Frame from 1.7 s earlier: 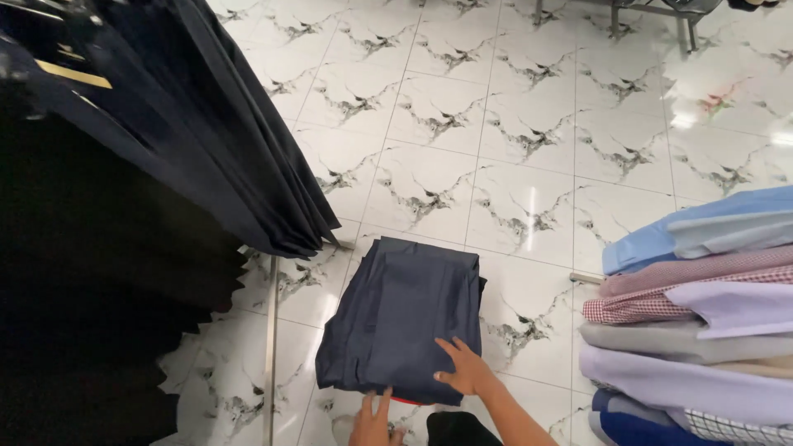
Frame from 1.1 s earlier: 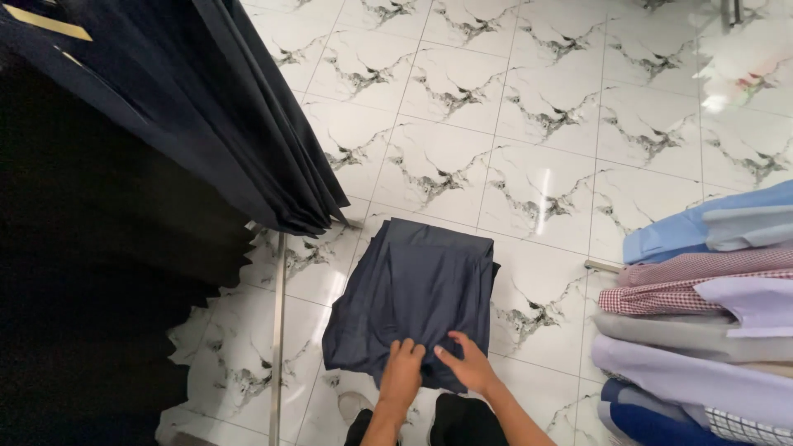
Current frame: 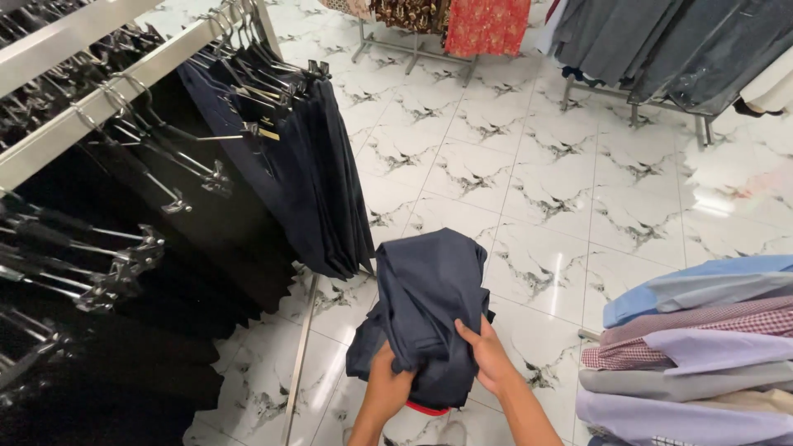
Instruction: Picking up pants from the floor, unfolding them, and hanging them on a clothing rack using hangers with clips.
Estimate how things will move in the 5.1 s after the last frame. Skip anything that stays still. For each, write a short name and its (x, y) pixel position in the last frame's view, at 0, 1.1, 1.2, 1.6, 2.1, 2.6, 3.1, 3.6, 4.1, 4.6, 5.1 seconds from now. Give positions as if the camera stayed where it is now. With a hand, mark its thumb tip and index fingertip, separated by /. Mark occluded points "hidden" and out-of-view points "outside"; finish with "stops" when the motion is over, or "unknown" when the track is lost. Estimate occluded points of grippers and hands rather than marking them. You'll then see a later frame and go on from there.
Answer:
navy blue pants: (430, 310) (288, 344) (269, 349) (246, 384) (250, 382) (279, 430) outside outside outside outside outside
left hand: (420, 353)/(418, 330) (284, 335)/(265, 307) (271, 357)/(258, 325) (216, 390)/(222, 363) (233, 415)/(234, 376) outside/(285, 421) outside outside outside outside outside
right hand: (457, 316)/(455, 304) (300, 322)/(288, 327) (279, 325)/(278, 336) (251, 379)/(247, 363) (290, 384)/(292, 380) (351, 414)/(318, 404) outside outside outside (290, 442)/(291, 439) (328, 441)/(327, 432)

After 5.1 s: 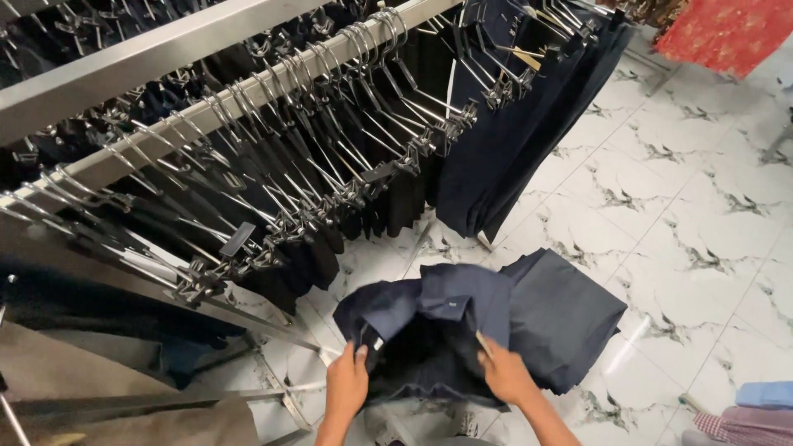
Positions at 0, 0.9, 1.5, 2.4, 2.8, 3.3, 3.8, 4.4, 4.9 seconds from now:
navy blue pants: (424, 341) (438, 391) (433, 393) (405, 334) (408, 360) (418, 383) (443, 392) (474, 405) (451, 383)
left hand: (360, 346)/(355, 340) (355, 353)/(357, 375) (351, 344)/(352, 367) (322, 324)/(323, 314) (313, 316)/(322, 315) (346, 348)/(351, 352) (376, 374)/(384, 384) (388, 392)/(398, 401) (371, 384)/(384, 404)
right hand: (486, 354)/(484, 347) (490, 331)/(487, 333) (494, 329)/(501, 346) (486, 323)/(483, 303) (486, 303)/(481, 298) (465, 330)/(463, 336) (481, 348)/(483, 352) (494, 342)/(487, 340) (486, 331)/(486, 337)

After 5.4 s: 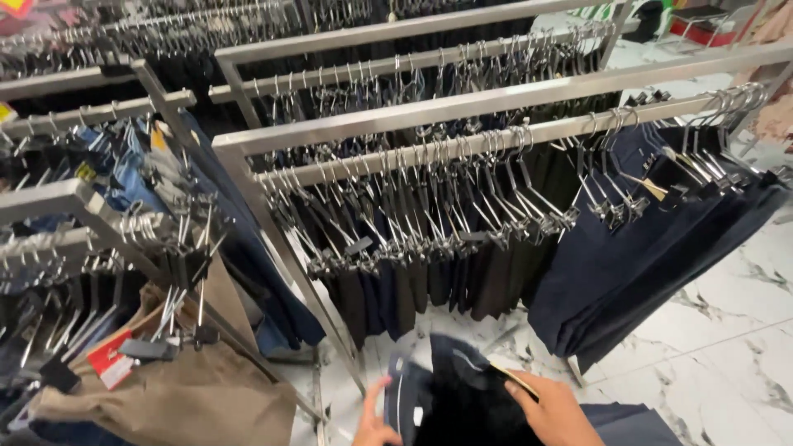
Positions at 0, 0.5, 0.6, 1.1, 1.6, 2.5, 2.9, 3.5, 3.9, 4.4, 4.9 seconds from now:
navy blue pants: (458, 403) (462, 397) (466, 398) (493, 402) (463, 418) (441, 419) (460, 414) (446, 418) (450, 405) (459, 424) outside
left hand: (402, 428)/(389, 382) (394, 407)/(401, 373) (401, 395)/(407, 371) (440, 388)/(445, 395) (426, 381)/(438, 386) (370, 400)/(374, 403) (378, 395)/(380, 391) (364, 400)/(360, 391) (365, 388)/(362, 386) (378, 393)/(380, 391) (379, 400)/(381, 397)
right hand: (510, 385)/(503, 375) (520, 381)/(496, 366) (520, 385)/(498, 373) (520, 372)/(501, 355) (526, 421)/(530, 380) (492, 412)/(497, 422) (544, 395)/(552, 388) (524, 404)/(520, 408) (530, 397)/(523, 400) (539, 387)/(546, 387) (543, 418)/(543, 429)

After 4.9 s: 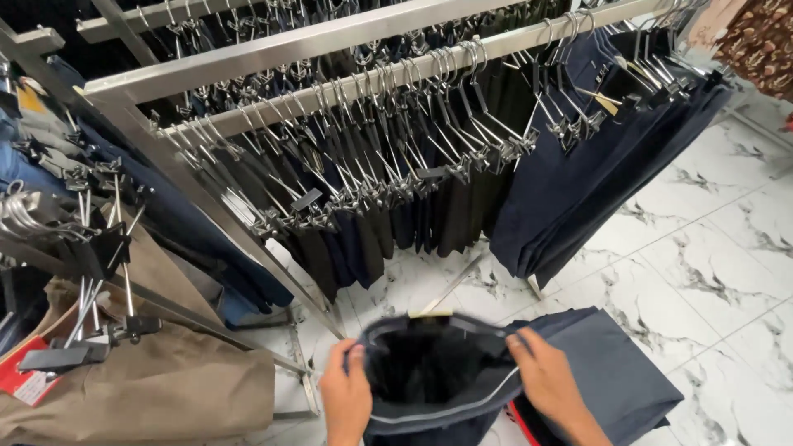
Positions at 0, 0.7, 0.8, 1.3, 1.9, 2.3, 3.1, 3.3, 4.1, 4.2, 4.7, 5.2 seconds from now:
navy blue pants: (437, 378) (419, 370) (422, 370) (458, 363) (439, 376) (421, 361) (444, 331) (436, 359) (435, 364) (453, 339) (444, 367) (440, 381)
left hand: (354, 350)/(356, 346) (382, 370)/(365, 355) (397, 360)/(371, 327) (418, 344)/(407, 359) (380, 360)/(368, 319) (361, 351)/(355, 321) (376, 343)/(362, 316) (388, 379)/(389, 342) (365, 343)/(353, 321) (355, 339)/(335, 333) (375, 349)/(354, 323) (381, 351)/(368, 322)
right hand: (513, 337)/(514, 347) (464, 335)/(472, 347) (452, 341)/(473, 366) (512, 282)/(513, 272) (507, 357)/(501, 351) (488, 329)/(489, 318) (534, 317)/(527, 316) (487, 353)/(497, 353) (532, 327)/(530, 335) (569, 323)/(566, 321) (541, 322)/(536, 331) (506, 335)/(506, 334)

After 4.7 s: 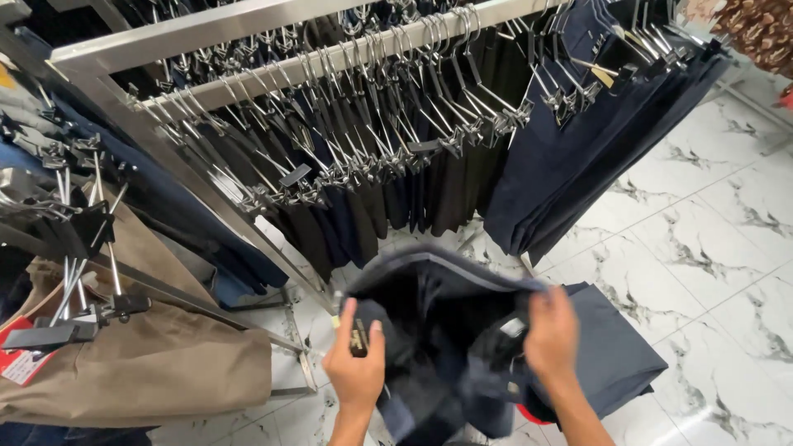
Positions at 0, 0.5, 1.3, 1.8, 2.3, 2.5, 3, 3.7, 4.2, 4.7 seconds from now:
navy blue pants: (444, 344) (439, 359) (419, 343) (442, 342) (436, 326) (435, 318) (421, 328) (439, 331) (418, 352) (413, 294)
left hand: (375, 328)/(353, 304) (380, 331)/(367, 302) (396, 361)/(394, 340) (395, 340)/(420, 309) (413, 309)/(412, 272) (412, 314)/(406, 276) (407, 326)/(390, 286) (412, 337)/(406, 304) (350, 370)/(346, 329) (314, 313)/(314, 295)
right hand: (539, 298)/(534, 308) (504, 312)/(503, 311) (486, 296)/(473, 304) (501, 279)/(487, 280) (484, 355)/(491, 339) (492, 373)/(477, 374) (458, 399)/(458, 376) (497, 348)/(492, 346) (495, 353)/(489, 347) (511, 275)/(495, 262)

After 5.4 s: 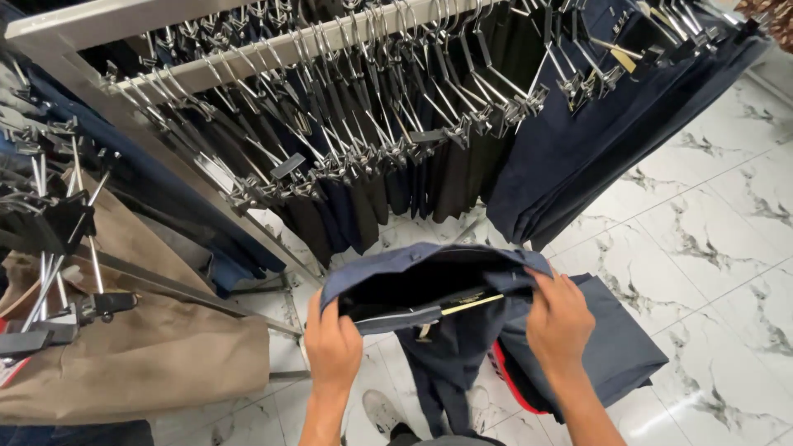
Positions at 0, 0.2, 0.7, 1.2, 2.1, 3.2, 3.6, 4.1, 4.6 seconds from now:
navy blue pants: (434, 304) (421, 320) (433, 311) (421, 308) (413, 347) (432, 353) (438, 361) (430, 360) (422, 327)
left hand: (334, 321)/(339, 297) (348, 353)/(354, 316) (354, 324)/(356, 297) (332, 312)/(330, 293) (364, 334)/(366, 321) (454, 388)/(440, 396) (466, 405)/(454, 409) (438, 378)/(455, 371) (446, 356)/(463, 348)
right hand: (543, 294)/(529, 277) (509, 347)/(496, 339) (536, 316)/(517, 297) (529, 306)/(511, 291) (489, 350)/(482, 354) (473, 348)/(470, 350) (459, 366)/(472, 351) (446, 357)/(455, 362) (462, 342)/(457, 330)

